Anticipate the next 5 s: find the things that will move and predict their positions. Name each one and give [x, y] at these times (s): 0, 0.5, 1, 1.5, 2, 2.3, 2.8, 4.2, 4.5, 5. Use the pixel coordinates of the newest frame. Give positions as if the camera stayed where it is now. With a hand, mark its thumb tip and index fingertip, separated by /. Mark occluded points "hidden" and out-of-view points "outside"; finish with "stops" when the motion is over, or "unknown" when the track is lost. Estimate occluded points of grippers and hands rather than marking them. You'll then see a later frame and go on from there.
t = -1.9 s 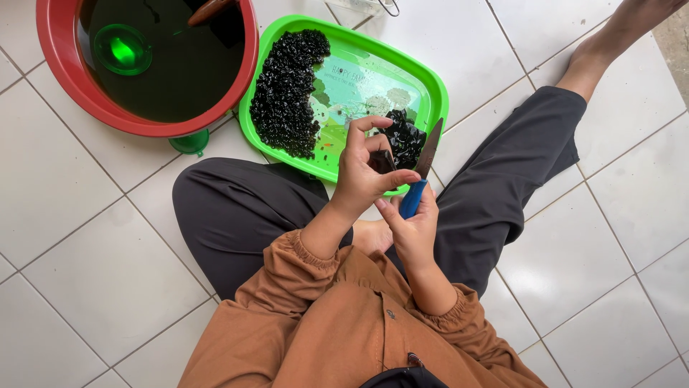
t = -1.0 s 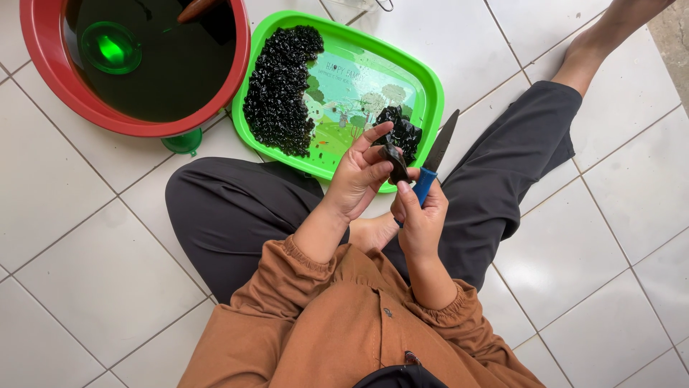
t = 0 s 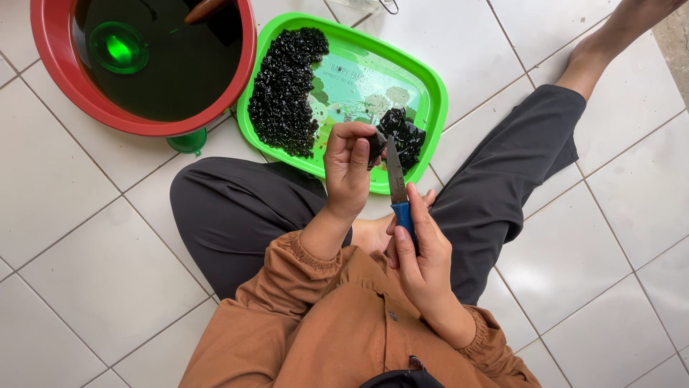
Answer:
blue-handled knife: [398, 194] [398, 191] [402, 190] [404, 189] [400, 188] [402, 182] [403, 168] [382, 185] [376, 185] [374, 172]
piece of black grass jelly: [376, 147] [378, 150] [378, 153] [379, 155] [382, 156] [385, 160] [390, 163] [371, 146] [362, 147] [365, 142]
left hand: [361, 140]/[370, 131] [364, 144]/[364, 137] [357, 147]/[358, 142] [363, 146]/[363, 143] [369, 148]/[367, 145] [372, 151]/[370, 149] [378, 153]/[377, 152] [352, 136]/[354, 131] [347, 130]/[359, 121] [362, 137]/[366, 104]
right hand: [405, 228]/[412, 188] [403, 226]/[411, 184] [407, 224]/[416, 182] [407, 224]/[417, 182] [404, 221]/[412, 181] [404, 215]/[414, 174] [405, 203]/[416, 162] [387, 213]/[393, 174] [380, 217]/[383, 179] [377, 208]/[380, 169]

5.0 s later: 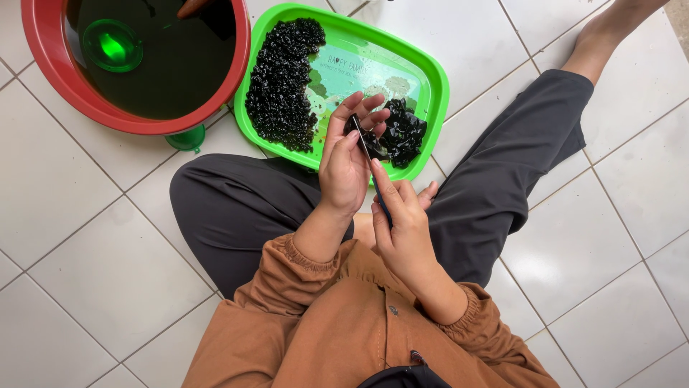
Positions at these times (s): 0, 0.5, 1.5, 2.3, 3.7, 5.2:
piece of black grass jelly: [362, 136] [353, 142] [351, 145] [355, 149] [359, 152] [356, 138]
left hand: [358, 131]/[361, 97] [345, 136]/[345, 112] [352, 155]/[341, 135] [350, 145]/[346, 138] [350, 144]/[348, 137] [351, 138]/[353, 124]
right hand: [376, 204]/[377, 163] [371, 187]/[366, 158] [364, 179]/[367, 156] [364, 179]/[367, 156] [386, 180]/[381, 159] [380, 184]/[379, 157]

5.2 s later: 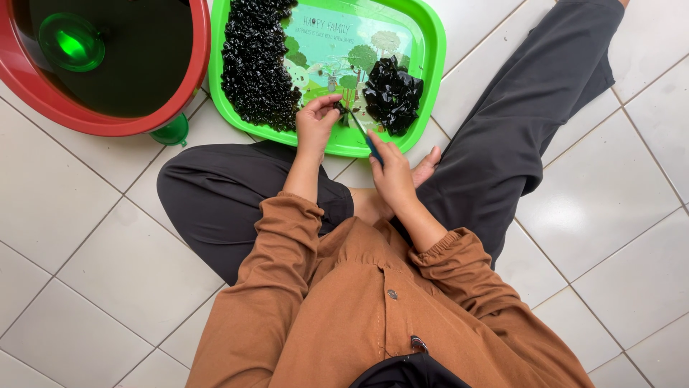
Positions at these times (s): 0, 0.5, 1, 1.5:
blue-handled knife: [365, 136] [359, 136] [355, 128] [352, 129]
left hand: [338, 111]/[338, 95] [330, 120]/[321, 110] [332, 124]/[325, 122] [371, 158]/[341, 130]
right hand: [373, 158]/[369, 130] [368, 151]/[362, 133] [368, 142]/[360, 126] [369, 139]/[359, 126]

